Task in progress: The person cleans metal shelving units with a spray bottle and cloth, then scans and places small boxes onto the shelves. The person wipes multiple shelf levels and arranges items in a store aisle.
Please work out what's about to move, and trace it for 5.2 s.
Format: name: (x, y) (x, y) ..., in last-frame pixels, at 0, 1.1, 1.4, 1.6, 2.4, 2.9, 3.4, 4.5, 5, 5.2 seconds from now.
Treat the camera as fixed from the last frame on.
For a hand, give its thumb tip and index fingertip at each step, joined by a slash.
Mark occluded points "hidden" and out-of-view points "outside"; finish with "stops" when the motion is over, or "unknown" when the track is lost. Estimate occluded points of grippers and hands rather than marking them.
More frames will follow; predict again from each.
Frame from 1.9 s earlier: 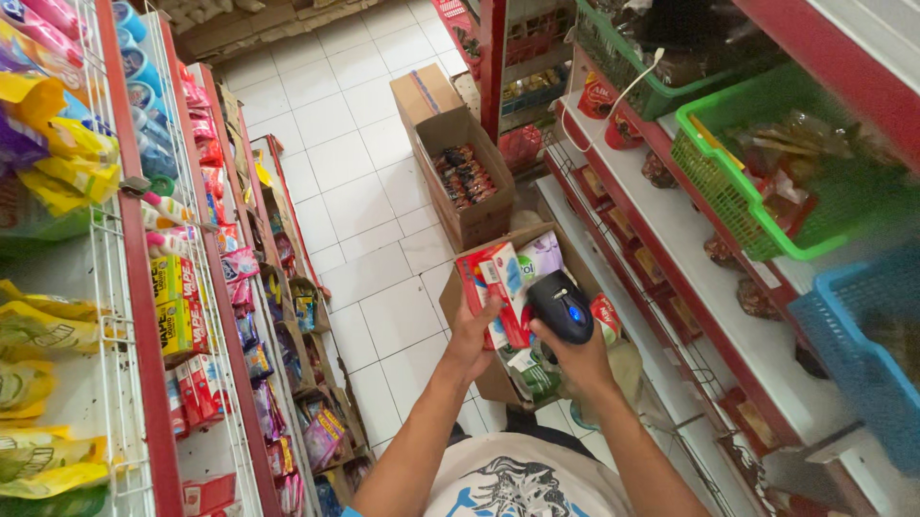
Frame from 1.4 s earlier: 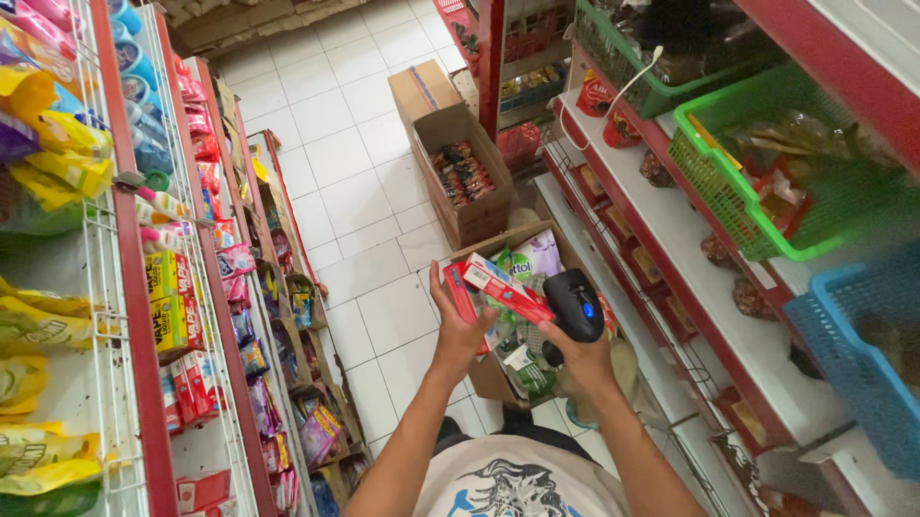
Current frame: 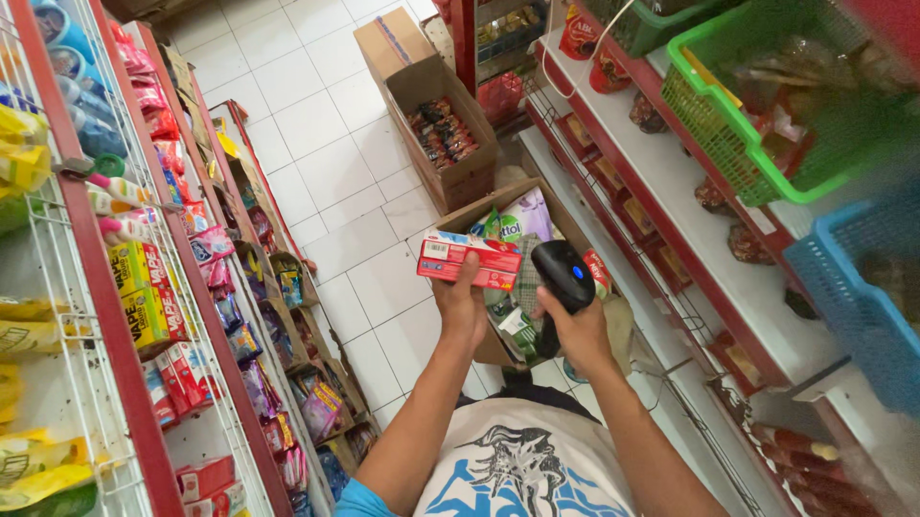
red HIT box: (474, 244) (471, 268) (469, 300) (461, 303) (333, 374) (183, 408) (172, 350) (86, 369) (1, 353) (20, 346)
red HIT box: (467, 267) (459, 285) (459, 313) (453, 319) (352, 382) (264, 437) (220, 383) (176, 411) (137, 378) (133, 372)
black barcode scanner: (562, 277) (539, 283) (513, 278) (502, 275) (441, 293) stops
left hand: (470, 256)/(456, 244) (489, 275)/(450, 265) (479, 304)/(452, 294) (469, 306)/(445, 298) (358, 376)/(340, 356) (276, 431)/(219, 432) (225, 369)/(171, 386) (167, 383)/(134, 411) (133, 363)/(70, 386) (129, 355)/(72, 378)
right hand: (539, 296)/(541, 293) (528, 294)/(520, 296) (506, 293)/(519, 297) (501, 295)/(511, 285) (357, 334)/(352, 315) (231, 352)/(239, 330) (204, 319)/(211, 315) (108, 303)/(124, 332) (65, 331)/(61, 310) (78, 327)/(76, 303)

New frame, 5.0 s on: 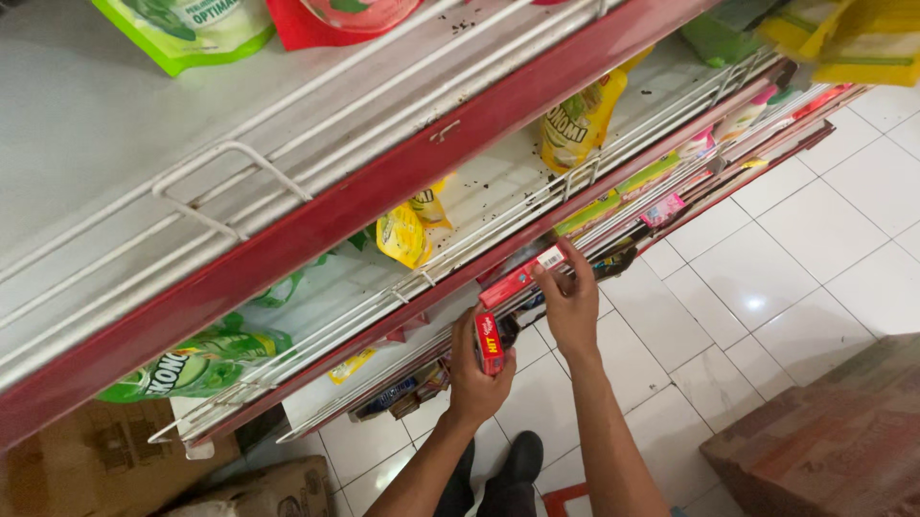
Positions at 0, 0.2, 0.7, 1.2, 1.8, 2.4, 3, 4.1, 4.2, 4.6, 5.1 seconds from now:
red HIT box: (522, 276) (525, 263) (510, 241) (510, 241) hidden hidden hidden hidden hidden hidden hidden
red HIT box: (489, 343) (494, 326) (501, 308) (521, 303) (523, 264) (514, 251) (516, 258) hidden hidden hidden hidden
left hand: (510, 350)/(477, 304) (517, 336)/(484, 288) (523, 322)/(488, 271) (539, 317)/(509, 272) (500, 290)/(488, 265) (491, 288)/(474, 257) (513, 320)/(487, 274) outside outside outside outside
right hand: (540, 267)/(560, 241) (540, 258)/(566, 238) (561, 255)/(551, 256) (561, 270)/(550, 256) (558, 247)/(558, 244) (544, 254)/(565, 242) (551, 273)/(540, 265) outside outside outside outside

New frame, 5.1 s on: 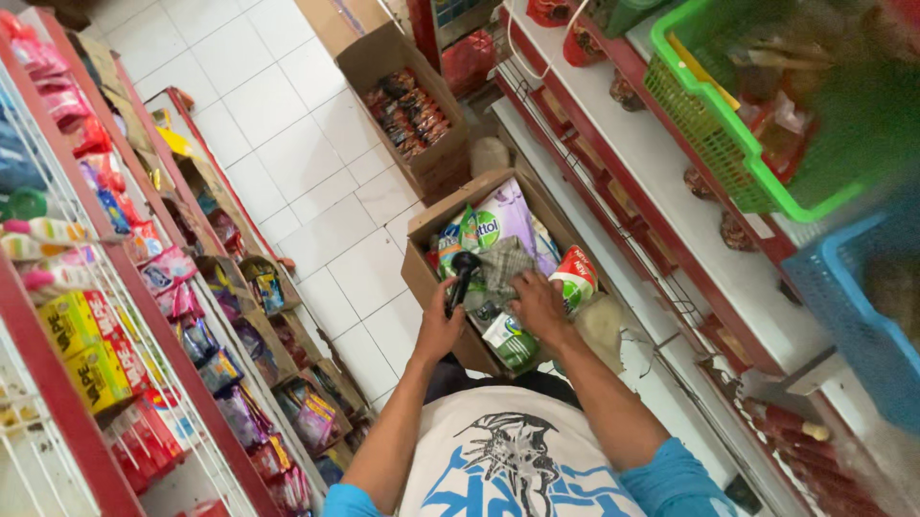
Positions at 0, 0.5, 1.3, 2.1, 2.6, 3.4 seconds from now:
black barcode scanner: (460, 277) (498, 248) (529, 250) (529, 250) hidden hidden
grey checked cloth: (503, 267) (551, 275) (513, 299) (451, 273) (492, 230) (486, 232)
green and white Klin pouch: (457, 241) (457, 241) (454, 253) (450, 286) (482, 248) (468, 264)
left hand: (459, 310)/(454, 283) (484, 276)/(485, 249) (460, 281)/(456, 273) (411, 272)/(402, 274) (431, 267)/(428, 252) (430, 269)/(457, 263)
right hand: (510, 305)/(509, 284) (558, 290)/(567, 293) (519, 307)/(525, 305) (460, 296)/(465, 272) (489, 241)/(492, 205) (502, 265)/(498, 214)

